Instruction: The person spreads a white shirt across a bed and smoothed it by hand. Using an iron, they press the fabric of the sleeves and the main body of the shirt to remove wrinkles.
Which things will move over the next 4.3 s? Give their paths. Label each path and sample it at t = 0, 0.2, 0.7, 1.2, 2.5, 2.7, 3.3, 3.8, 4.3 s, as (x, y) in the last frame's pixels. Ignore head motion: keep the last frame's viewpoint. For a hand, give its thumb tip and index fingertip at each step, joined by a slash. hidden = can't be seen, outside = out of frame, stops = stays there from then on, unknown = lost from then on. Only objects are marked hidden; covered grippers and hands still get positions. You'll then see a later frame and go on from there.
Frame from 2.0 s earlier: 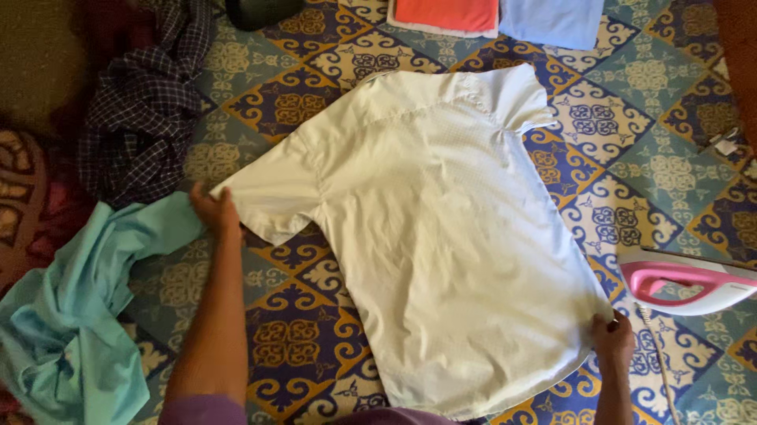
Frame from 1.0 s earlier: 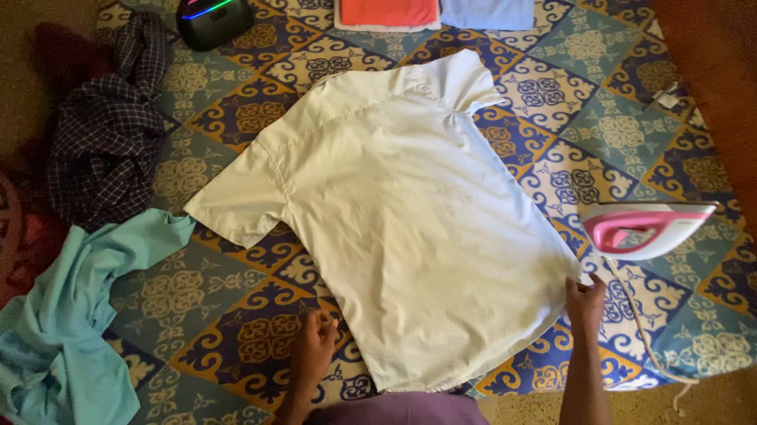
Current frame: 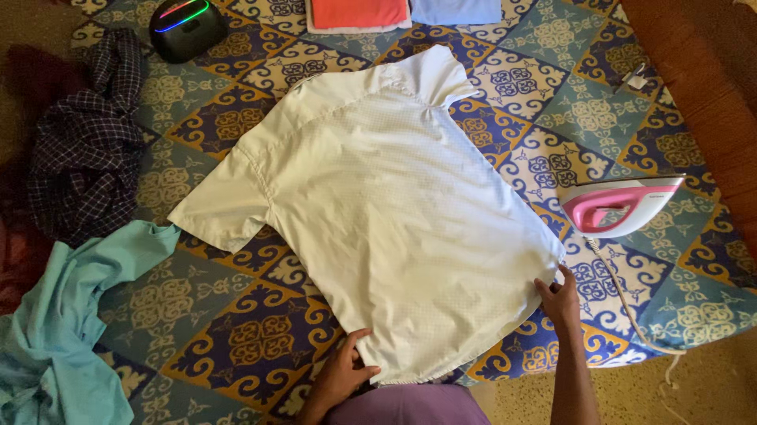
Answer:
white short-sleeved shirt: (390, 218) (390, 219) (392, 221) (393, 221) (401, 220) (411, 224) (419, 232) (411, 227) (385, 241)
left hand: (377, 371)/(368, 330) (377, 371)/(367, 328) (377, 370)/(368, 329) (379, 371)/(367, 330) (408, 391)/(415, 377) (443, 400)/(454, 389) (391, 336)/(398, 310) (246, 271)/(233, 271) (168, 292)/(166, 304)
right hand: (537, 282)/(561, 267) (537, 282)/(561, 266) (537, 281)/(560, 264) (537, 280)/(559, 265) (571, 249)/(574, 235) (579, 248)/(577, 236) (578, 275)/(600, 257) (544, 307)/(553, 291) (549, 318)/(564, 302)

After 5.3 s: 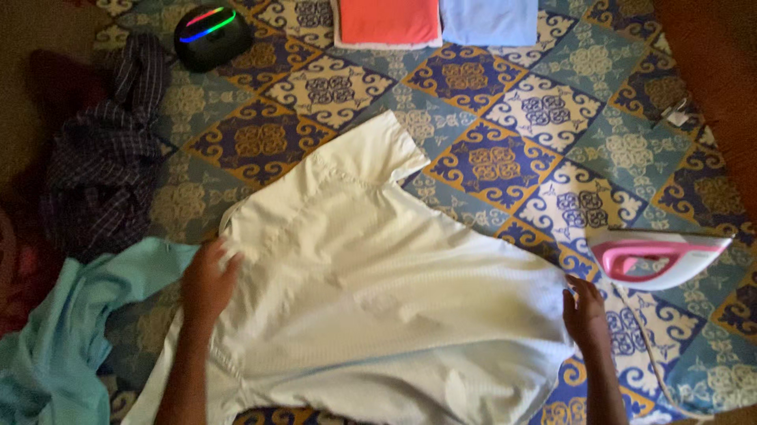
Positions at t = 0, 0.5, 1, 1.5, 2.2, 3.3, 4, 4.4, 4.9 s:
white short-sleeved shirt: (373, 301) (373, 299) (388, 254) (385, 214) (415, 234) (381, 234) (384, 227) (383, 230) (383, 249)
left hand: (237, 259)/(223, 242) (349, 150)/(338, 135) (310, 64)/(308, 62) (296, 105)/(281, 80) (246, 340)/(231, 340) (232, 364)/(211, 354) (213, 361)/(183, 361) (202, 362)/(171, 354) (193, 422)/(161, 413)
right hand: (567, 294)/(571, 278) (546, 281)/(551, 266) (573, 216)/(579, 213) (542, 194)/(558, 174) (529, 339)/(545, 318) (513, 375)/(533, 346) (516, 374)/(537, 343) (520, 379)/(543, 346) (538, 396)/(557, 360)

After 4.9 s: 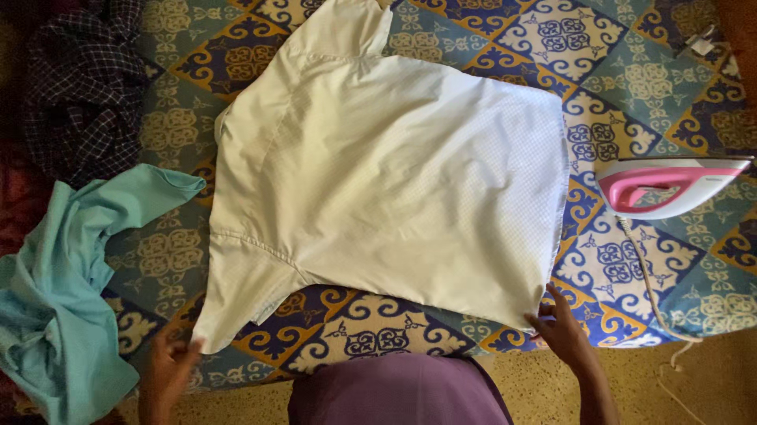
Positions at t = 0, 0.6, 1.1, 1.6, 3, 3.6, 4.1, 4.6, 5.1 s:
white short-sleeved shirt: (384, 177) (378, 174) (380, 210) (386, 204) (378, 194) (382, 182) (379, 193) (380, 179) (368, 190)
left hand: (198, 335)/(166, 328) (217, 296)/(198, 293) (208, 314)/(192, 311) (212, 239)/(196, 232) (298, 36)/(287, 28) (354, 31)/(352, 22) (363, 47)/(357, 40) (384, 31)/(375, 13) (281, 245)/(267, 227)
right hand: (528, 316)/(548, 286) (515, 317)/(537, 285) (529, 345)/(526, 310) (543, 284)/(545, 266) (556, 230)/(563, 225) (565, 242)/(575, 238) (561, 252)/(570, 250) (556, 257)/(563, 250) (548, 240)/(557, 236)

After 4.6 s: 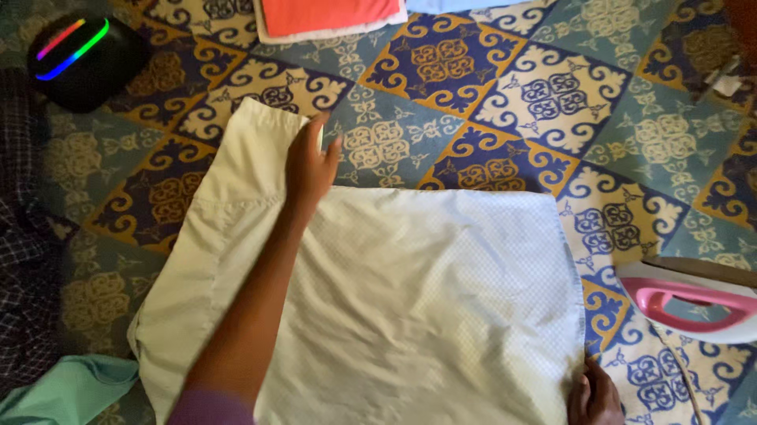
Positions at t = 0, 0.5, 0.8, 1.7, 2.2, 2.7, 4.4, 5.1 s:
white short-sleeved shirt: (361, 325) (351, 326) (348, 321) (372, 333) (361, 337) (370, 346) (349, 365) (349, 365)
pink and white iron: (692, 300) (692, 300) (692, 300) (692, 300) (692, 300) (692, 300) (697, 280) outside
left hand: (336, 141)/(321, 120) outside/(235, 409) outside outside outside outside outside outside/(304, 402)
right hand: (583, 373)/(589, 361) (571, 366)/(581, 353) (563, 413)/(586, 394) outside/(585, 395) outside/(582, 392) outside/(587, 405) (654, 295)/(719, 292) outside/(450, 399)

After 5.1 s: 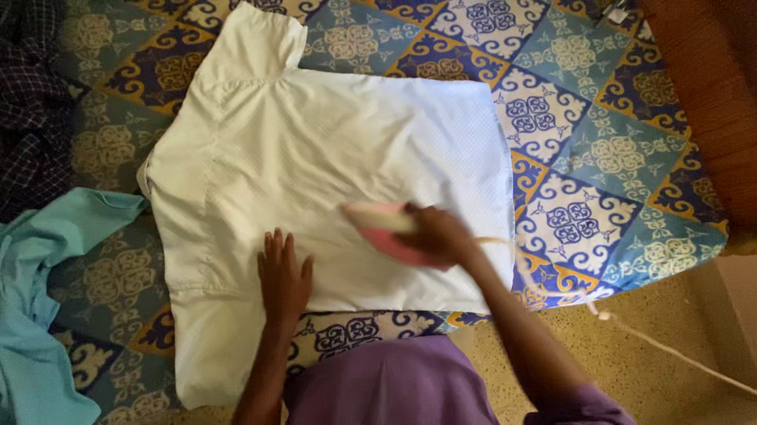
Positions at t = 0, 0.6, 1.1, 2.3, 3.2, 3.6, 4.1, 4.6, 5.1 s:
pink and white iron: (402, 233) (453, 209) (524, 192) (495, 291) (466, 160) (483, 136) (392, 146) (508, 107) (405, 201)
right hand: (399, 242)/(409, 217) (442, 200)/(466, 196) (511, 181)/(535, 178) (491, 300)/(507, 285) (455, 150)/(476, 163) (475, 124)/(497, 141) (380, 147)/(406, 146) (505, 90)/(528, 107) (404, 198)/(426, 191)

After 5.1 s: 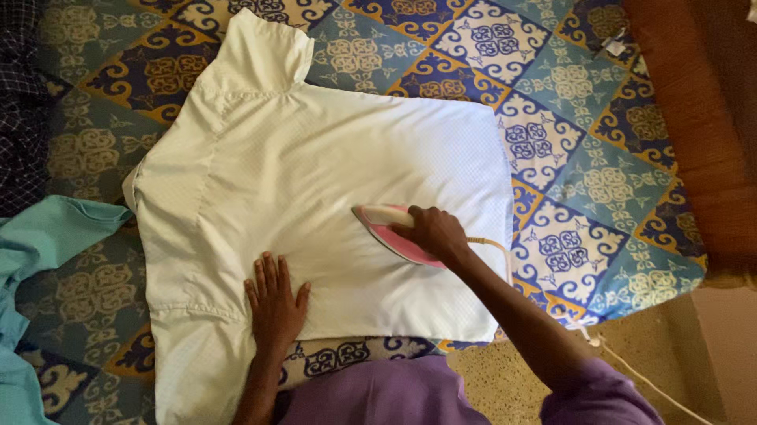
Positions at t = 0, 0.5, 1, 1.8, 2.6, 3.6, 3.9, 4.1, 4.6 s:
white short-sleeved shirt: (322, 215) (322, 215) (322, 215) (322, 215) (310, 223) (299, 228) (298, 231) (297, 231) (288, 238)
pink and white iron: (405, 234) (533, 217) (435, 263) (405, 300) (249, 358) (242, 310) (229, 355) (201, 340) (244, 339)
left hand: (309, 286)/(280, 256) (306, 290)/(277, 260) (304, 290)/(274, 261) (183, 342)/(134, 341) outside outside outside outside outside
right hand: (398, 225)/(420, 218) (525, 191)/(545, 207) (425, 266)/(443, 249) (395, 313)/(419, 295) (232, 379)/(252, 337) (219, 329)/(245, 297) (209, 382)/(230, 340) (182, 372)/(198, 333) (229, 358)/(251, 321)

